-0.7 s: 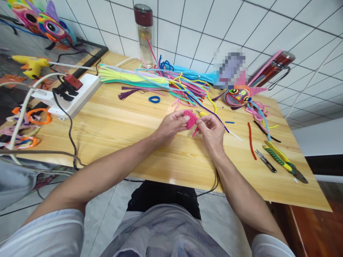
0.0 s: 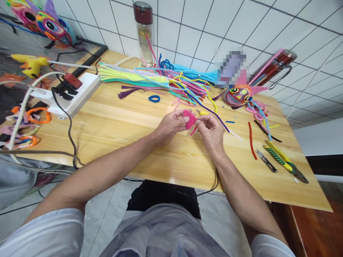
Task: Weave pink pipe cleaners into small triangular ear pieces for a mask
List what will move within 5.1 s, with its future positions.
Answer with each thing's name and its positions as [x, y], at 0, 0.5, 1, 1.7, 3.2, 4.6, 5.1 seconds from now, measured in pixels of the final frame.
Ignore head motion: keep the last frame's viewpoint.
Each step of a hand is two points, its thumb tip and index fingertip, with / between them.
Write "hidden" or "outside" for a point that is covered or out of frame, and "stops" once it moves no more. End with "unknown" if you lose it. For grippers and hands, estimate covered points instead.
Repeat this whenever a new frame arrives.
pink woven triangular ear piece: [190, 119] [189, 119] [189, 120] [189, 119] [188, 118] [182, 132] [181, 133]
bent pink pipe cleaner: [196, 123] [195, 123] [195, 123] [193, 123] [195, 117] [191, 116] [195, 113]
left hand: [192, 118]/[191, 112] [193, 119]/[192, 111] [192, 120]/[191, 110] [191, 119]/[191, 108] [186, 114]/[186, 111] [183, 117]/[185, 113] [183, 139]/[179, 129]

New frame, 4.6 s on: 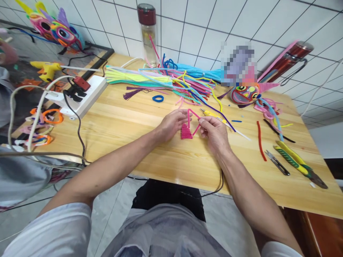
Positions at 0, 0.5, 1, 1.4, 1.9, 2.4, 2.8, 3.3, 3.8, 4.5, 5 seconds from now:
pink woven triangular ear piece: [185, 132] [185, 133] [180, 130] [186, 119] [188, 120] [192, 121] stops
bent pink pipe cleaner: [195, 116] [199, 112] [180, 127] [195, 115] [221, 121] [198, 117] stops
left hand: [186, 116]/[189, 113] [187, 139]/[183, 129] [183, 134]/[179, 129] [192, 116]/[182, 110] [190, 115]/[186, 113] [188, 118]/[189, 112] [188, 118]/[189, 112] [191, 119]/[190, 113] stops
right hand: [198, 120]/[199, 121] [205, 116]/[205, 121] [192, 129]/[189, 133] [204, 118]/[202, 121] [227, 124]/[227, 127] [204, 119]/[206, 125] [203, 119]/[204, 123] [202, 120]/[203, 124] [198, 123]/[200, 122] [197, 123]/[200, 123] [201, 120]/[203, 124]

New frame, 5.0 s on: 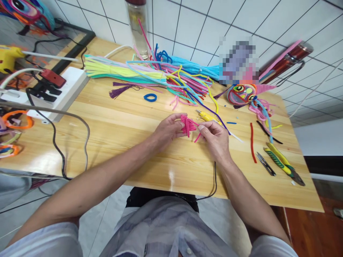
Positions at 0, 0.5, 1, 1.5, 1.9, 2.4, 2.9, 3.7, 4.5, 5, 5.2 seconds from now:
bent pink pipe cleaner: [193, 124] [195, 126] [194, 133] [191, 136] [194, 129] [193, 131] [194, 133] [195, 132] hidden hidden hidden
left hand: [187, 124]/[186, 116] [189, 126]/[188, 118] [190, 125]/[187, 119] [188, 125]/[187, 119] [189, 126]/[188, 120] [191, 126]/[188, 121] [194, 127]/[190, 122] [191, 127]/[192, 123] [190, 127]/[193, 123] [191, 128]/[193, 125] [191, 128]/[193, 126]
right hand: [197, 125]/[198, 129] [196, 125]/[197, 127] [194, 126]/[195, 127] [191, 128]/[192, 127] [188, 131]/[191, 123] [186, 134]/[186, 123] [187, 136]/[185, 123] [189, 135]/[188, 123] [192, 134]/[190, 124] [196, 132]/[193, 125] [196, 133]/[193, 125]

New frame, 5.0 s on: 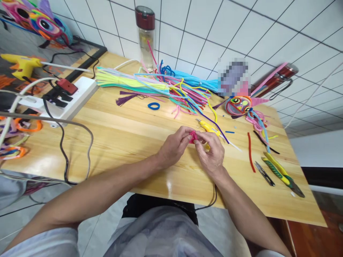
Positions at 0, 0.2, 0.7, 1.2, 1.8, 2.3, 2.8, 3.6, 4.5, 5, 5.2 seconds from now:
pink woven triangular ear piece: [193, 137] [193, 137] [192, 138] [192, 138] [188, 136] [189, 136] [189, 136] [189, 137] [188, 135] [190, 130] [198, 119]
bent pink pipe cleaner: hidden hidden hidden hidden [193, 138] [193, 139] [193, 140] [193, 139] [192, 139] [195, 133] [204, 125]
left hand: [192, 136]/[193, 133] [192, 136]/[194, 134] [193, 135]/[194, 133] [192, 135]/[192, 131] [185, 130]/[185, 124] [186, 130]/[187, 125] [188, 131]/[187, 126] [194, 132]/[187, 126] [190, 126]/[189, 126] [192, 122]/[191, 122] [201, 108]/[197, 109]
right hand: [196, 140]/[194, 133] [197, 140]/[194, 133] [196, 140]/[192, 132] [195, 140]/[192, 132] [186, 142]/[189, 130] [185, 142]/[189, 130] [186, 142]/[188, 130] [187, 142]/[188, 130] [193, 140]/[191, 135] [198, 136]/[199, 130] [207, 124]/[208, 120]

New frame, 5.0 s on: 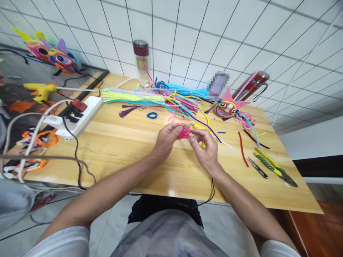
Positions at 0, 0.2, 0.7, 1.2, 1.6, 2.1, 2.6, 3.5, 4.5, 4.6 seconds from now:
pink woven triangular ear piece: [183, 132] [188, 122] [201, 100] [203, 98] [202, 98] [203, 97] [202, 99] [210, 106] [212, 104] [212, 104]
bent pink pipe cleaner: [188, 134] [193, 126] [207, 107] [209, 103] [209, 102] [210, 104] [208, 102] hidden hidden hidden
left hand: [184, 125]/[184, 126] [187, 113]/[186, 114] [204, 83]/[200, 86] [204, 78]/[198, 83] [201, 78]/[195, 84] [203, 79]/[198, 84] [204, 78]/[198, 84] [216, 92]/[213, 94] [221, 103]/[220, 98] [221, 103]/[220, 98]
right hand: [191, 137]/[192, 132] [196, 126]/[197, 123] [212, 102]/[211, 110] [212, 100]/[212, 107] [209, 103]/[213, 104] [207, 106]/[212, 101] [211, 108]/[208, 103] [210, 109]/[210, 94] [214, 111]/[213, 101] [214, 111]/[213, 103]

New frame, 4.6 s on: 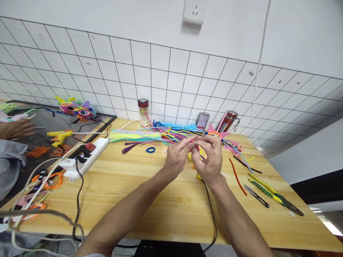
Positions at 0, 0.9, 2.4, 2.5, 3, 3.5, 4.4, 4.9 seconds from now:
pink woven triangular ear piece: [193, 143] [186, 141] stops
left hand: [198, 142]/[198, 138] [184, 129]/[183, 127] [183, 129]/[181, 130] [183, 130]/[181, 130] [184, 129]/[182, 131] [184, 130]/[181, 130] [185, 130]/[182, 131] [186, 131]/[183, 132]
right hand: [196, 147]/[192, 142] [193, 149]/[197, 147] [194, 145]/[198, 144] [194, 145]/[198, 144] [195, 146]/[199, 143] [195, 148]/[191, 146] [195, 148]/[196, 146] [193, 148]/[191, 151]

